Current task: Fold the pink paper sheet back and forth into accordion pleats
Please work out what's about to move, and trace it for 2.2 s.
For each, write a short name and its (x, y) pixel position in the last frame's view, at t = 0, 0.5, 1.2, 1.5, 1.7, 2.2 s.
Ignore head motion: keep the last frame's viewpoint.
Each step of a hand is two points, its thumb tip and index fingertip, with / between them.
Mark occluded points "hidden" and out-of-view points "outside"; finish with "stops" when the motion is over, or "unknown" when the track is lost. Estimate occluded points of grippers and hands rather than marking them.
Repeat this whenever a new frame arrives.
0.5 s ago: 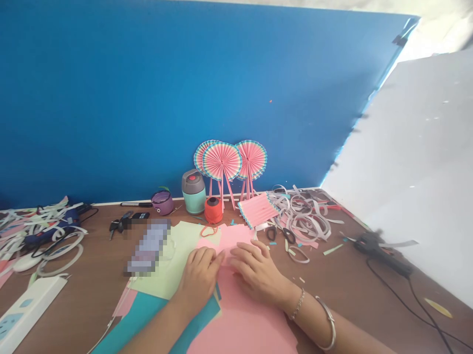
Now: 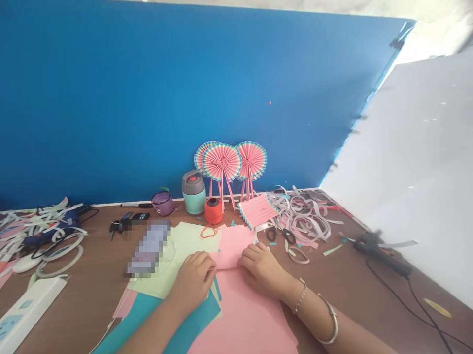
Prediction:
left hand: (213, 268)/(216, 271) (204, 264)/(213, 267) (204, 262)/(210, 268) (203, 261)/(209, 267) (203, 261)/(210, 267) (201, 266)/(223, 261)
right hand: (249, 268)/(243, 269) (248, 259)/(240, 261) (251, 258)/(246, 261) (249, 257)/(248, 258) (249, 257)/(248, 259) (247, 256)/(238, 253)

